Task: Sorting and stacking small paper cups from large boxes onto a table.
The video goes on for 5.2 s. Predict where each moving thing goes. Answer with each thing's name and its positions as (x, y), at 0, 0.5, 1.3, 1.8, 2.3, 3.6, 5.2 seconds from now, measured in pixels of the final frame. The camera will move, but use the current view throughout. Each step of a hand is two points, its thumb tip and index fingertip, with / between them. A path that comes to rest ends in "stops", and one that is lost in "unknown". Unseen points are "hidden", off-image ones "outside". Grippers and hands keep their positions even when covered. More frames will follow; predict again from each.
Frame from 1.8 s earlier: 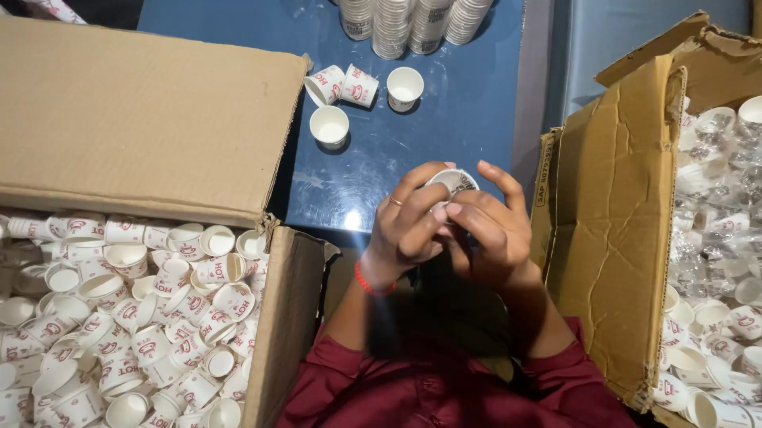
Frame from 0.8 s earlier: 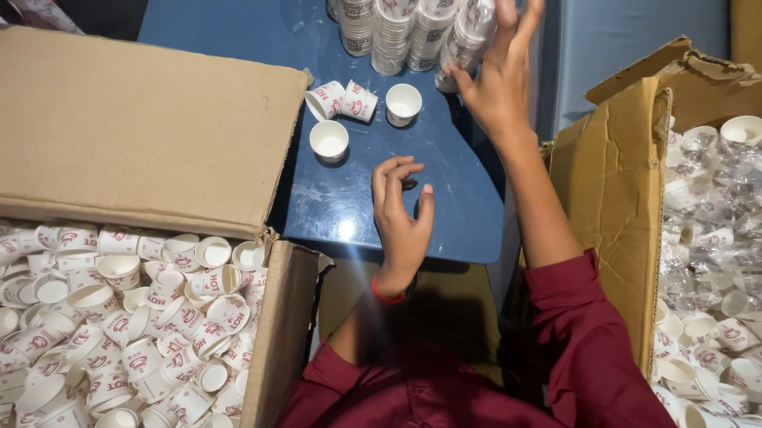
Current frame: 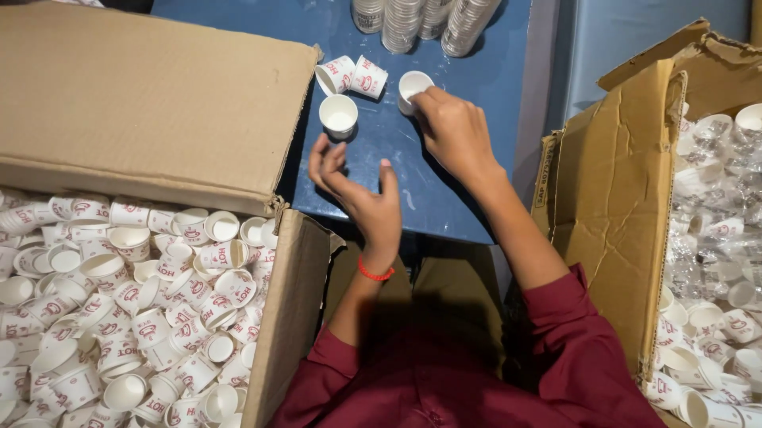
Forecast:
white paper cup: (414, 92) (422, 168) (410, 177) (399, 175) (399, 175) (399, 175) hidden
white paper cup: (338, 117) (367, 136) (420, 173) (419, 175) (419, 175) hidden hidden
white paper cup: (368, 78) (368, 78) (368, 78) (358, 87) (416, 105) (436, 135) (414, 169)
white paper cup: (335, 75) (335, 75) (335, 75) (335, 75) (346, 101) (382, 134) (386, 154)
left hand: (383, 165)/(342, 145) (388, 147)/(320, 118) (426, 202)/(400, 128) (354, 147)/(340, 120) (366, 123)/(346, 91) (411, 158)/(397, 121) (410, 188)/(413, 169)
right hand: (424, 115)/(417, 99) (423, 189)/(414, 173) (432, 191)/(435, 182) (356, 100)/(339, 69) (408, 124)/(421, 102) (440, 146)/(432, 134) (407, 202)/(413, 181)

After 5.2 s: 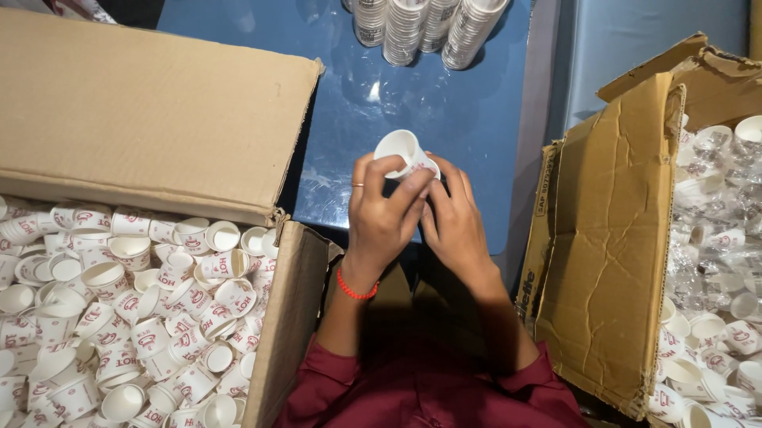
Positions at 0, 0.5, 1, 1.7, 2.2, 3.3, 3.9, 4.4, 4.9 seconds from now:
white paper cup: hidden (432, 175) (437, 173) (452, 173) (449, 172) stops
left hand: (425, 188)/(428, 169) (443, 196)/(462, 169) (450, 194)/(445, 180) (449, 196)/(434, 136) (450, 196)/(441, 141) stops
right hand: (419, 202)/(425, 181) (560, 126)/(610, 96) (739, 240)/(725, 227) (645, 303)/(663, 259) (633, 308)/(637, 280) (617, 295)/(615, 266) (620, 294)/(615, 267) (650, 320)/(638, 286) (633, 321)/(626, 284)

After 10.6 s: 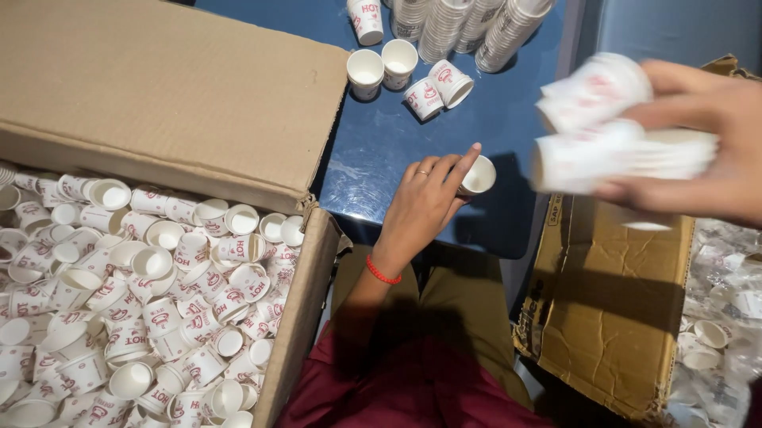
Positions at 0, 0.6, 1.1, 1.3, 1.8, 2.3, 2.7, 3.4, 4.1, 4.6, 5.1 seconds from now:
short stack of paper cups: (619, 149) (399, 121) (397, 125) (400, 122) (477, 179) (477, 181) (475, 180) (460, 181) (464, 187) stops
short stack of paper cups: (661, 160) (500, 123) (406, 101) (406, 101) (406, 101) (404, 105) (447, 85) (494, 170) (490, 180) (495, 176) (479, 186)
short stack of paper cups: (450, 83) (450, 83) (450, 83) (450, 83) (450, 83) (450, 83) (450, 83) (450, 83) (464, 69) (519, 106) (491, 178)
left hand: (464, 199)/(470, 149) (464, 200)/(461, 169) (458, 200)/(463, 178) (456, 207)/(457, 184) (468, 207)/(467, 158) stops
right hand: (562, 190)/(559, 130) (383, 148)/(375, 95) (407, 153)/(409, 134) (421, 148)/(414, 131) (493, 207)/(480, 183) (429, 117)/(416, 99) (471, 94)/(469, 76) (501, 198)/(501, 165) (478, 97)/(480, 67) (524, 111)/(551, 92) (467, 192)/(475, 156)

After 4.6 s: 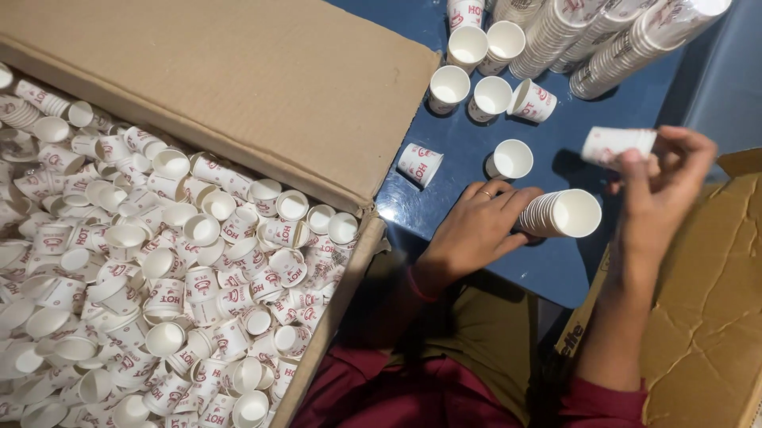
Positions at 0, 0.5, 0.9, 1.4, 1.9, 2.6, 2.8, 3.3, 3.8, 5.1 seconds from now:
short stack of paper cups: (566, 213) (546, 220) (555, 217) (553, 216) (554, 217) (552, 216) stops
short stack of paper cups: (619, 147) (578, 224) (581, 217) (581, 217) (581, 216) (579, 216) (580, 213) stops
white paper cup: (419, 164) (419, 164) (419, 164) (419, 164) (419, 164) (419, 164) (419, 164) (445, 138) (466, 141) (483, 159)
white paper cup: (510, 160) (510, 160) (510, 160) (510, 160) (510, 160) (510, 160) (510, 160) (510, 160) (500, 159) (441, 176)
white paper cup: (489, 99) (489, 99) (489, 99) (489, 99) (489, 99) (496, 101) (533, 119) (577, 146) (575, 154) (620, 209)
left hand: (524, 241)/(539, 192) (524, 246)/(540, 195) (526, 244)/(543, 195) (525, 246)/(543, 197) (528, 243)/(544, 193) (527, 244)/(546, 184) (518, 237)/(543, 180) (462, 183)/(461, 138) (507, 186)/(506, 132) (482, 168)/(447, 133)
right hand: (622, 153)/(659, 138) (543, 231)/(563, 195) (583, 156)/(580, 125) (510, 170)/(507, 150) (541, 133)/(535, 107) (510, 131)/(498, 108) (528, 147)/(533, 129) (555, 159)/(576, 154) (554, 164)/(575, 161) (606, 227)/(614, 224)

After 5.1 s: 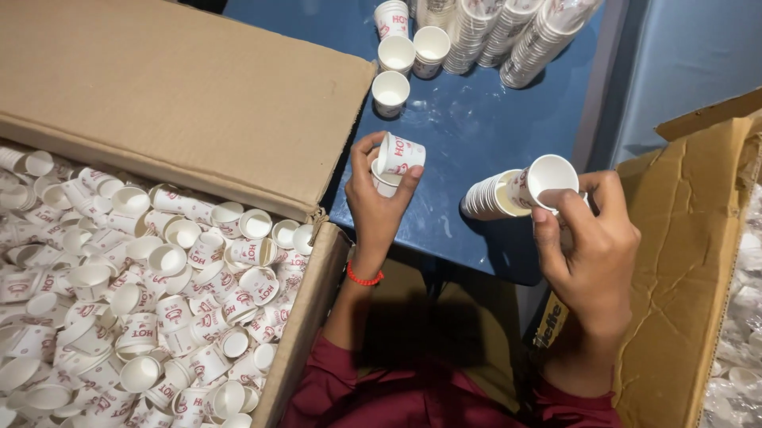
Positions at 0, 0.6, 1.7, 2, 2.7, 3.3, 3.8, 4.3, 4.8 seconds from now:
white paper cup: (401, 155) (403, 155) (443, 211) (509, 275) (514, 185) hidden hidden hidden hidden
white paper cup: (387, 177) (388, 181) (419, 220) (447, 283) (454, 292) (496, 188) (491, 189) stops
white paper cup: (545, 183) (514, 186) (529, 191) (529, 191) hidden hidden hidden hidden hidden
short stack of paper cups: (430, 50) (430, 50) (430, 50) (430, 50) (430, 50) (430, 50) (430, 50) (436, 46) (396, 34)
left hand: (422, 164)/(385, 135) (423, 166)/(385, 136) (460, 231)/(420, 186) (487, 290)/(477, 257) (503, 339)/(461, 269) (522, 207)/(521, 179) (511, 209)/(490, 187) (512, 234)/(459, 181) (515, 218)/(476, 174)
right hand: (537, 202)/(547, 198) (516, 219)/(519, 190) (504, 254)/(513, 239) (474, 284)/(488, 277) (483, 199)/(513, 197) (467, 219)/(526, 168) (492, 125)/(481, 101) (443, 76)/(426, 33) (415, 64)/(386, 24)

